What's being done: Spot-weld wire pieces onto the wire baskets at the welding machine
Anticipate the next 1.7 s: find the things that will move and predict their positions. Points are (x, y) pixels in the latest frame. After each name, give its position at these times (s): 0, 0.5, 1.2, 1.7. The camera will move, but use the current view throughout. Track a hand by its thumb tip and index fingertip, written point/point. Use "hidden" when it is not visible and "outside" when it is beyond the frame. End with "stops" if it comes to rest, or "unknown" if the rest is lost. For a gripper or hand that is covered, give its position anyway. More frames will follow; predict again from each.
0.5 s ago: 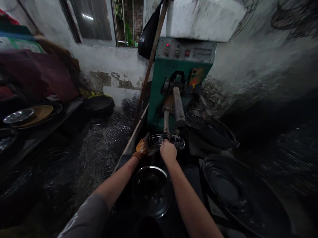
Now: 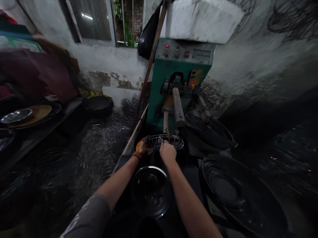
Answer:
right hand: (163, 143)/(163, 145) (163, 143)/(164, 145) (176, 144)/(174, 145) (175, 144)/(174, 146)

